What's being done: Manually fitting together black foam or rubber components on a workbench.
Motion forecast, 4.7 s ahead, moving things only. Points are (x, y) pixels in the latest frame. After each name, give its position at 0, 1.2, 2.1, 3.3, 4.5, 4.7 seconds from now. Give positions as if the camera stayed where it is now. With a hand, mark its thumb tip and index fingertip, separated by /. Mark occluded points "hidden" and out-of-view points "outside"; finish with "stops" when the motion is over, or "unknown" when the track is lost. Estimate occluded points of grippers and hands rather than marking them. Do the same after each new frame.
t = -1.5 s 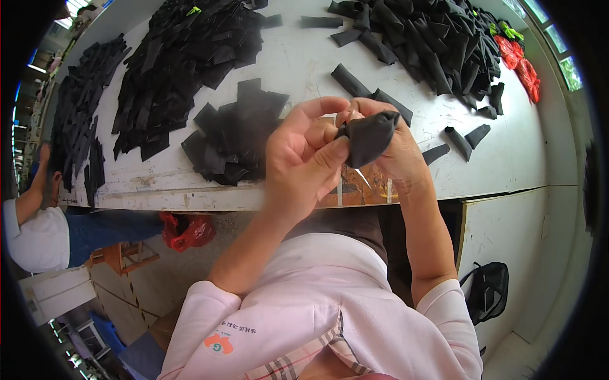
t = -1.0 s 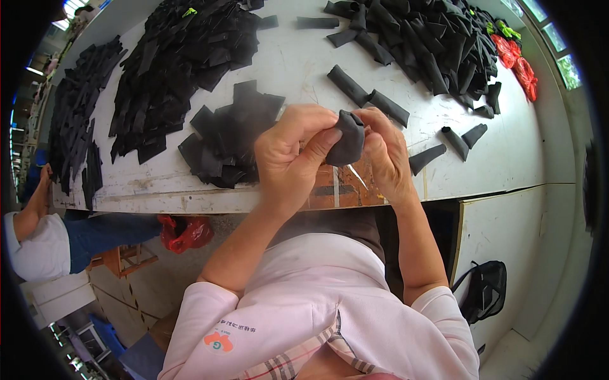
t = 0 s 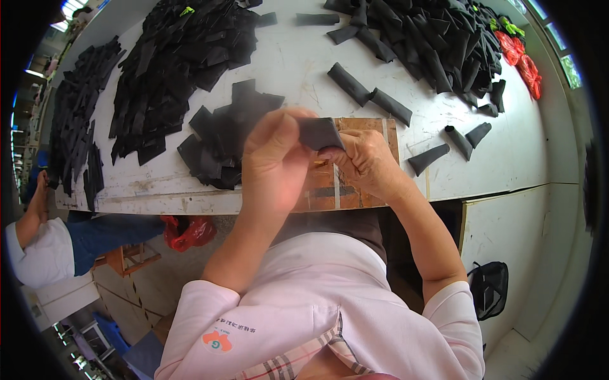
black fabric sleeve: hidden (273, 129) (302, 182) (327, 222) (331, 129) (333, 132)
left hand: (276, 124)/(297, 117) (237, 137)/(233, 126) (298, 181)/(298, 183) (320, 230)/(337, 198) (297, 119)/(332, 109) (309, 134)/(325, 121)
right hand: (323, 157)/(333, 154) (299, 171)/(295, 162) (312, 207)/(323, 184) (339, 196)/(336, 200) (345, 111)/(343, 137) (341, 122)/(340, 144)

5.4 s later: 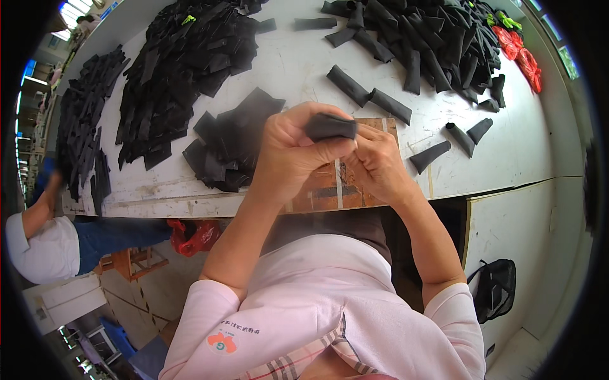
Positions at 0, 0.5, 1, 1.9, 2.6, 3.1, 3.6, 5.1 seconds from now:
black fabric sleeve: (331, 128) (341, 136) (435, 28) hidden hidden hidden hidden hidden
left hand: (343, 137)/(343, 119) (321, 134)/(331, 116) (207, 119)/(188, 120) (297, 150)/(295, 135) (291, 195)/(292, 188) (285, 192)/(285, 185) (286, 191)/(288, 181) (299, 184)/(293, 181)
right hand: (336, 154)/(344, 147) (332, 154)/(333, 151) (445, 44)/(394, 71) (292, 185)/(288, 178) (309, 159)/(303, 170) (308, 162)/(299, 175) (307, 164)/(301, 176) (317, 185)/(316, 177)

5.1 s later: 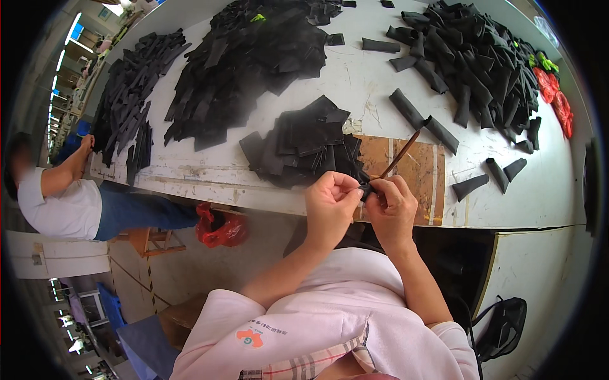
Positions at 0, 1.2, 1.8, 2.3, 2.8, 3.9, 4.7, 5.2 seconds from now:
black fabric sleeve: (367, 190) (398, 171) (396, 148) (408, 154) (401, 149) (384, 145) hidden hidden
black fabric sleeve: (253, 150) (253, 150) (253, 150) (253, 150) (253, 150) (253, 150) (251, 151) (345, 186)
left hand: (357, 189)/(353, 185) (398, 166)/(396, 155) (378, 141)/(397, 131) (400, 145)/(402, 137) (396, 146)/(394, 144) (366, 127)/(377, 123) (237, 139)/(232, 140) (316, 169)/(311, 165)
right hand: (372, 194)/(374, 186) (412, 163)/(418, 166) (408, 139)/(402, 152) (412, 160)/(408, 145) (389, 181)/(406, 150) (387, 174)/(399, 165) (451, 135)/(428, 146) (351, 191)/(362, 184)

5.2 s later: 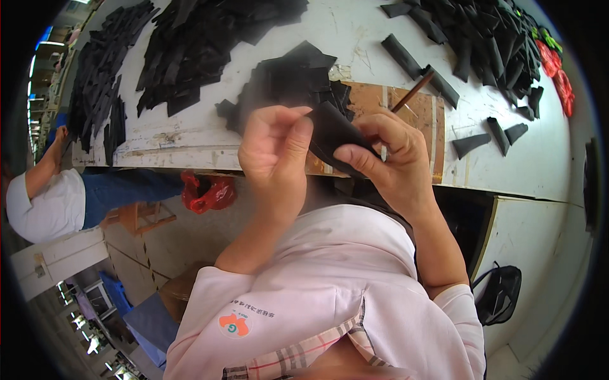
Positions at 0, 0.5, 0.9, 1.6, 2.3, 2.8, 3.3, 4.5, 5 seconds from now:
black fabric sleeve: (338, 139) (368, 183) (366, 134) (356, 126) (372, 147) (455, 157) (406, 93) (417, 81) (412, 86)
left hand: (303, 119)/(296, 114) (348, 149)/(350, 140) (351, 150)/(348, 148) (351, 152)/(350, 139) (365, 167)/(369, 139) (410, 136)/(422, 113) (377, 88)/(393, 79) (393, 89)/(396, 75) (434, 104)/(430, 96)
right hand: (346, 145)/(358, 136) (376, 172)/(374, 164) (365, 158)/(379, 138) (369, 153)/(369, 157) (392, 146)/(389, 153) (443, 109)/(431, 129) (404, 87)/(402, 110) (406, 113)/(424, 105) (404, 119)/(410, 115)

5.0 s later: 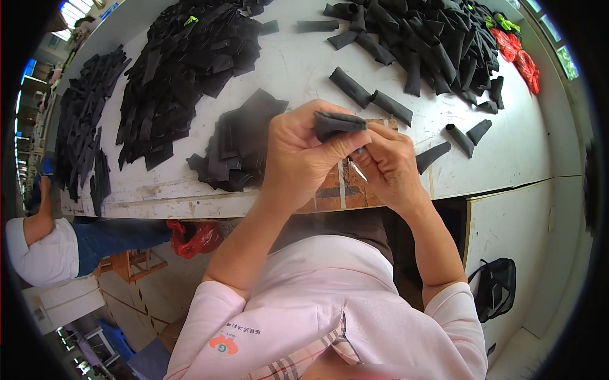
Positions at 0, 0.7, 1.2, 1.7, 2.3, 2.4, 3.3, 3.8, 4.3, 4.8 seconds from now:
black fabric sleeve: (339, 126) (354, 142) (354, 138) (338, 135) hidden hidden hidden hidden hidden hidden
black fabric sleeve: hidden hidden hidden hidden (242, 122) (235, 134) (301, 170) (305, 180) (301, 185) (307, 169)
left hand: (364, 138)/(360, 131) (358, 137)/(358, 123) (364, 137)/(360, 132) (311, 130)/(321, 123) (225, 125)/(219, 119) (221, 132)/(215, 125) (262, 179)/(262, 174) (284, 179)/(287, 181) (294, 186)/(291, 182) (292, 175)/(292, 161)
right hand: (349, 152)/(353, 147) (345, 154)/(346, 149) (342, 159)/(342, 151) (341, 155)/(346, 157) (320, 179)/(323, 185) (300, 179)/(302, 185) (293, 177)/(305, 178) (315, 189)/(316, 179) (311, 190)/(310, 181) (310, 178)/(314, 191)

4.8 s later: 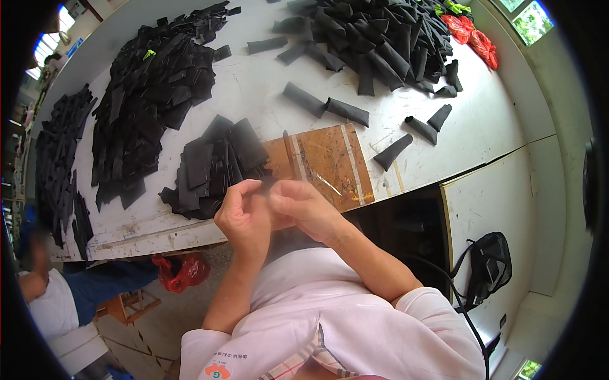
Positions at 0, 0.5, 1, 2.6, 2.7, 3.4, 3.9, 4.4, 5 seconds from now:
black fabric sleeve: (267, 186) (287, 197) (287, 157) (268, 142) (287, 150) (298, 143) (275, 148) hidden hidden
black fabric sleeve: (247, 144) (247, 144) (247, 144) (247, 144) (247, 144) (247, 144) (247, 144) (247, 144) (245, 129)
left hand: (256, 194)/(253, 181) (286, 208)/(280, 186) (257, 150)/(284, 108) (265, 154)/(264, 145) (278, 149)/(279, 138) (312, 143)/(307, 140) (237, 138)/(252, 129) (236, 129)/(220, 129) (229, 112)/(227, 109)
right hand: (272, 194)/(277, 205) (290, 191)/(293, 194) (297, 109)/(294, 136) (287, 181)/(299, 152) (294, 185)/(304, 163) (294, 167)/(297, 168) (288, 175)/(295, 170) (347, 70)/(329, 91) (289, 205)/(298, 206)

